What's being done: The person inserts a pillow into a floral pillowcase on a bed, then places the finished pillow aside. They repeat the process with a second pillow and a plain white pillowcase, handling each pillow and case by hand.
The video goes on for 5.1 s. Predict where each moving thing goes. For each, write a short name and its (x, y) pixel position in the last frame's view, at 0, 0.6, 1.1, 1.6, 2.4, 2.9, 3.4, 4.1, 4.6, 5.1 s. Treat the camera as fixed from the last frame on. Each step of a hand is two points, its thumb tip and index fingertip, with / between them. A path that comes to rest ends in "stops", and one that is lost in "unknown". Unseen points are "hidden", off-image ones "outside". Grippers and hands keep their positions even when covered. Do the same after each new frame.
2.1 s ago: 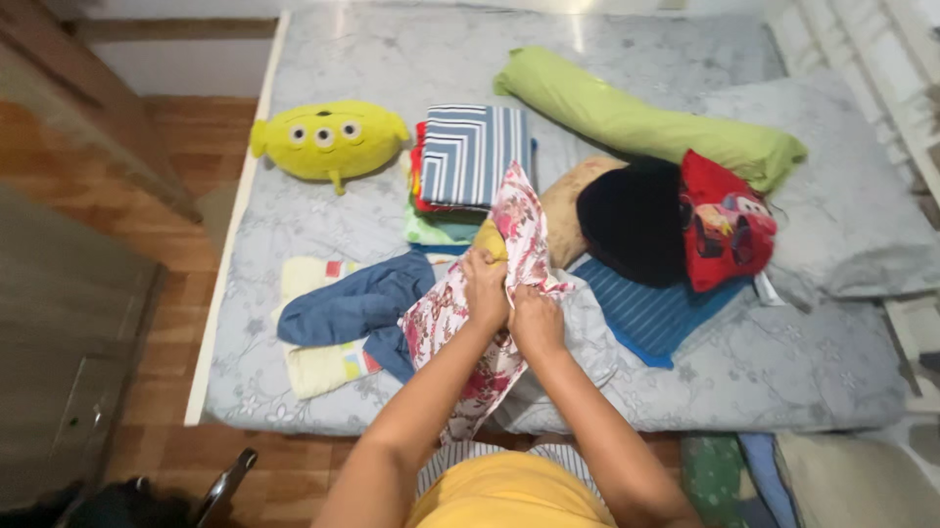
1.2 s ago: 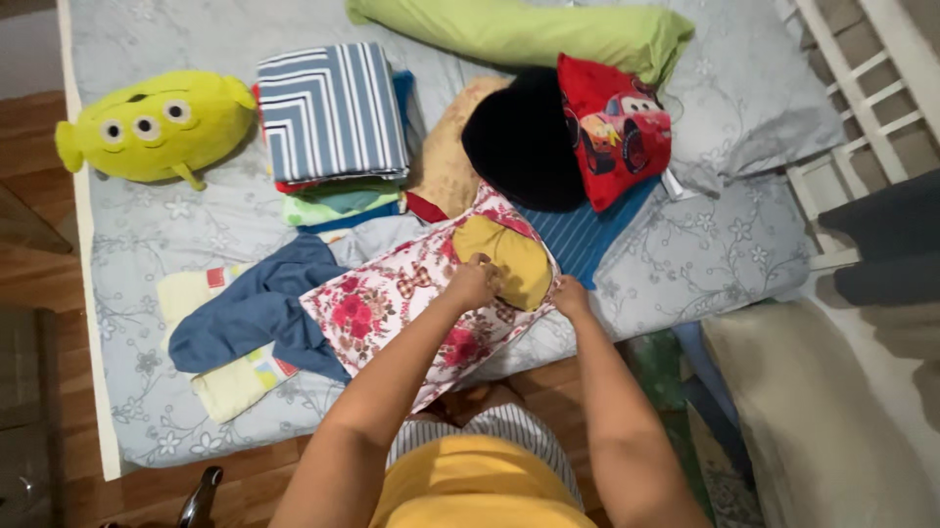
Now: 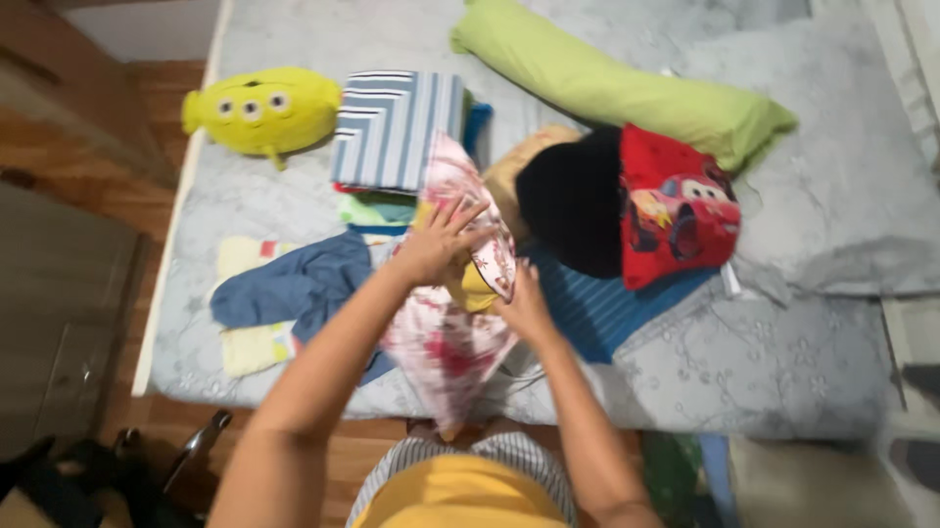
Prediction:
floral pillowcase with cream back: (452, 301) (359, 283) (334, 278) (320, 280) (383, 267) (364, 272) (392, 270) (390, 279) (366, 276) (371, 252)
mustard yellow pillow: (473, 282) (354, 336) (362, 273) (379, 264) (386, 312) (411, 268) (428, 326) (399, 342) (374, 327) (375, 306)
left hand: (463, 264)/(497, 228) (333, 290)/(315, 285) (337, 290)/(334, 268) (351, 281)/(346, 278) (335, 294)/(323, 270) (364, 313)/(363, 297) (340, 313)/(310, 288) (312, 317)/(311, 314) (284, 280)/(265, 263) (327, 297)/(312, 282)
right hand: (500, 296)/(514, 254) (372, 276)/(357, 273) (328, 341)/(347, 283) (330, 287)/(332, 245) (384, 234)/(387, 208) (372, 308)/(363, 281) (398, 251)/(395, 230) (367, 318)/(349, 292) (361, 298)/(344, 269) (353, 284)/(335, 255)

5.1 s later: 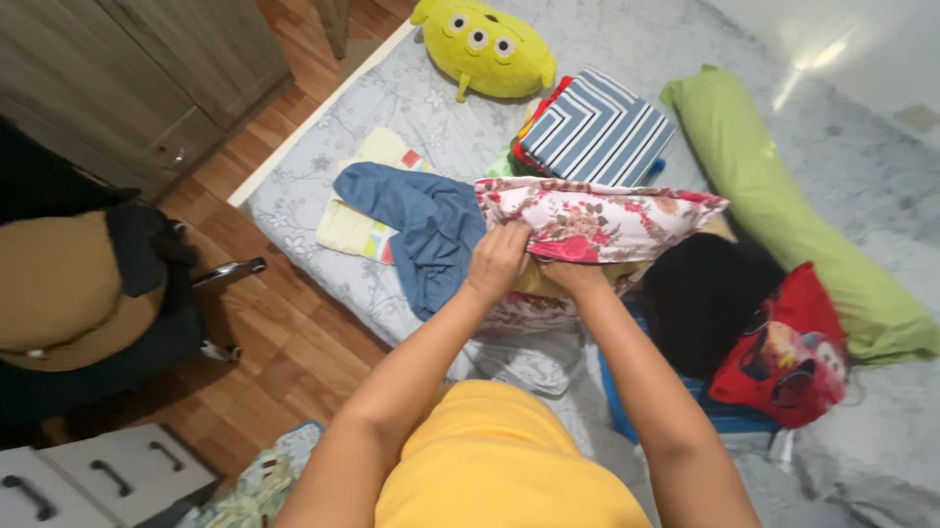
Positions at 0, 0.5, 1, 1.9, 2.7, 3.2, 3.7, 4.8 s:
floral pillowcase with cream back: (580, 238) (583, 263) (567, 236) (569, 246) (584, 250) (562, 257) (551, 249) (565, 248)
mustard yellow pillow: (540, 279) (584, 308) (557, 274) (548, 282) (595, 277) (568, 282) (589, 288) (516, 279)
left hand: (523, 249)/(526, 231) (530, 277)/(529, 272) (513, 248)/(497, 213) (501, 250)/(494, 213) (509, 271)/(516, 226) (488, 275)/(500, 238) (603, 277)/(624, 244) (618, 288)/(619, 283)
right hand: (533, 249)/(540, 217) (518, 239)/(523, 209) (538, 273)/(536, 265) (499, 312)/(518, 311) (536, 295)/(539, 291) (594, 314)/(597, 306) (599, 326)/(597, 316) (563, 267)/(576, 260)

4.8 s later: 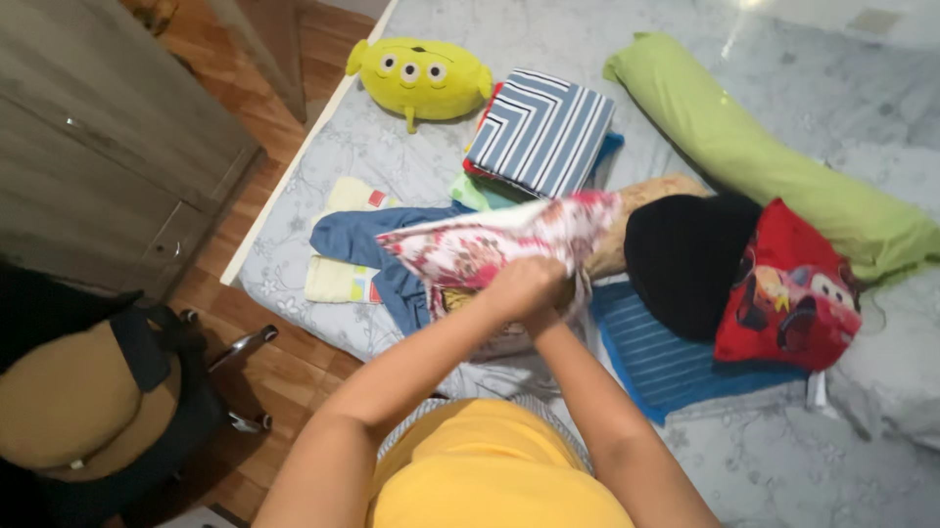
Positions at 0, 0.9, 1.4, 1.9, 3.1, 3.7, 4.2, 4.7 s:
floral pillowcase with cream back: (499, 257) (512, 290) (522, 268) (516, 250) (467, 260) (452, 267) (433, 270) (451, 277)
mustard yellow pillow: (460, 299) (509, 278) (537, 281) (542, 258) (444, 286) (408, 279) (390, 287) (386, 266)
left hand: (551, 283)/(550, 278) (457, 296)/(449, 291) (454, 284)/(456, 280) (452, 275)/(453, 271) (523, 274)/(528, 256) (496, 267)/(494, 267) (466, 270)/(461, 273) (433, 276)/(428, 276)
right hand: (508, 274)/(520, 263) (496, 307)/(501, 273) (491, 299)/(489, 294) (461, 275)/(472, 274) (578, 272)/(577, 262) (511, 261)/(514, 256) (487, 263)/(490, 260) (511, 249)/(513, 248)

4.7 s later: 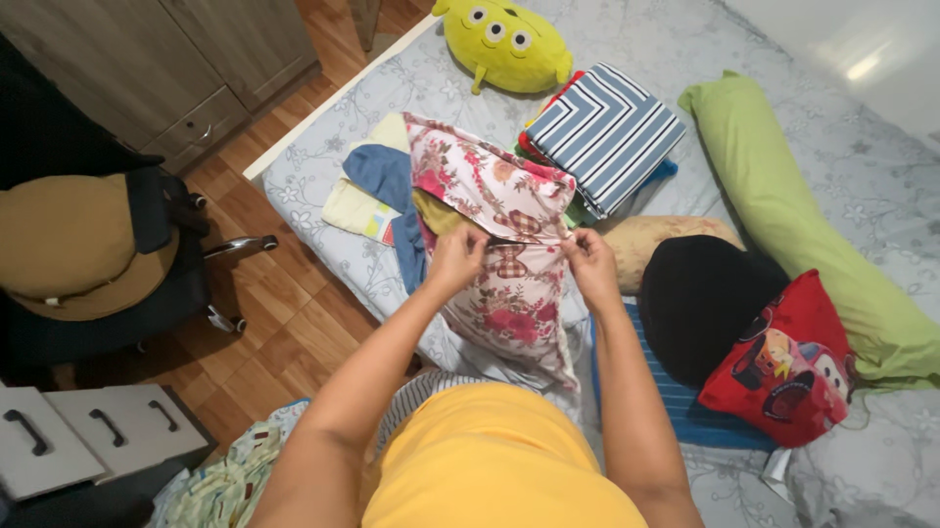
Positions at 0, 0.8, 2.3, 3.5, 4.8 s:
floral pillowcase with cream back: (496, 249) (514, 247) (506, 188) (476, 190) (490, 280)
mustard yellow pillow: (438, 216) (472, 229) hidden hidden hidden
left hand: (481, 241)/(476, 241) (515, 258)/(511, 254) (488, 154)/(479, 138) (398, 175)/(401, 168) (427, 164)/(428, 159)
right hand: (563, 243)/(566, 243) (536, 265)/(535, 256) (610, 224)/(627, 220) (552, 201)/(541, 190) (606, 299)/(621, 295)

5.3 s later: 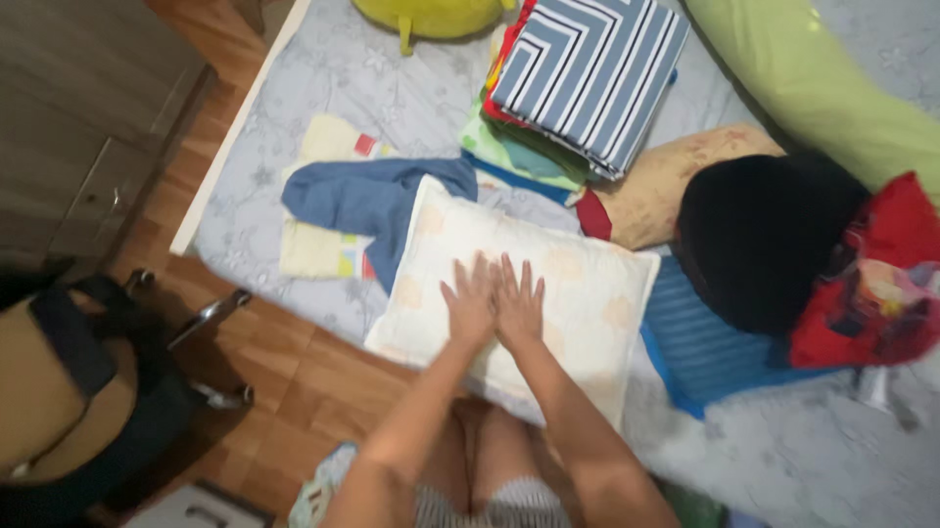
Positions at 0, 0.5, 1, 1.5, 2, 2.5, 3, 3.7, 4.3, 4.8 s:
floral pillowcase with cream back: (511, 301) (511, 298) (514, 308) (545, 181) (749, 228) outside outside stops
left hand: (497, 300)/(496, 262) (454, 287)/(408, 261) (423, 295)/(413, 274) (600, 350)/(607, 260) (917, 469)/outside outside outside outside outside outside
right hand: (493, 300)/(498, 267) (598, 323)/(632, 314) (646, 362)/(648, 374) (652, 386)/(600, 361) outside/(879, 425) outside outside outside outside outside

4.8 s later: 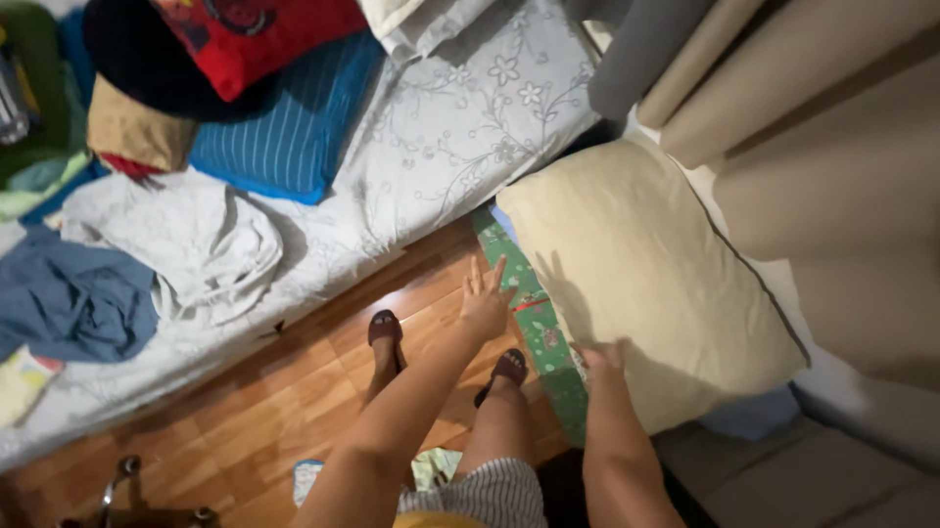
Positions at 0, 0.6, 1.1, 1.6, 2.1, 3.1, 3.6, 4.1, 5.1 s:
large beige pillow: (646, 279) (688, 270) (405, 203) (121, 231) outside outside (14, 387) outside outside
pale gray-white pillowcase: (191, 242) (191, 242) (191, 242) (191, 242) (292, 235) (113, 84) (87, 228) (158, 284) (120, 325)
left hand: (504, 312)/(515, 289) (526, 260)/(512, 257) (313, 305)/(323, 278) (101, 353)/(19, 366) outside (97, 242)/(33, 232) (49, 236)/(49, 223) outside outside
right hand: (627, 313)/(598, 307) (655, 246)/(639, 238) (371, 288)/(367, 287) (148, 346)/(134, 329) (195, 260)/(202, 254) outside outside (29, 262)/(50, 274) outside

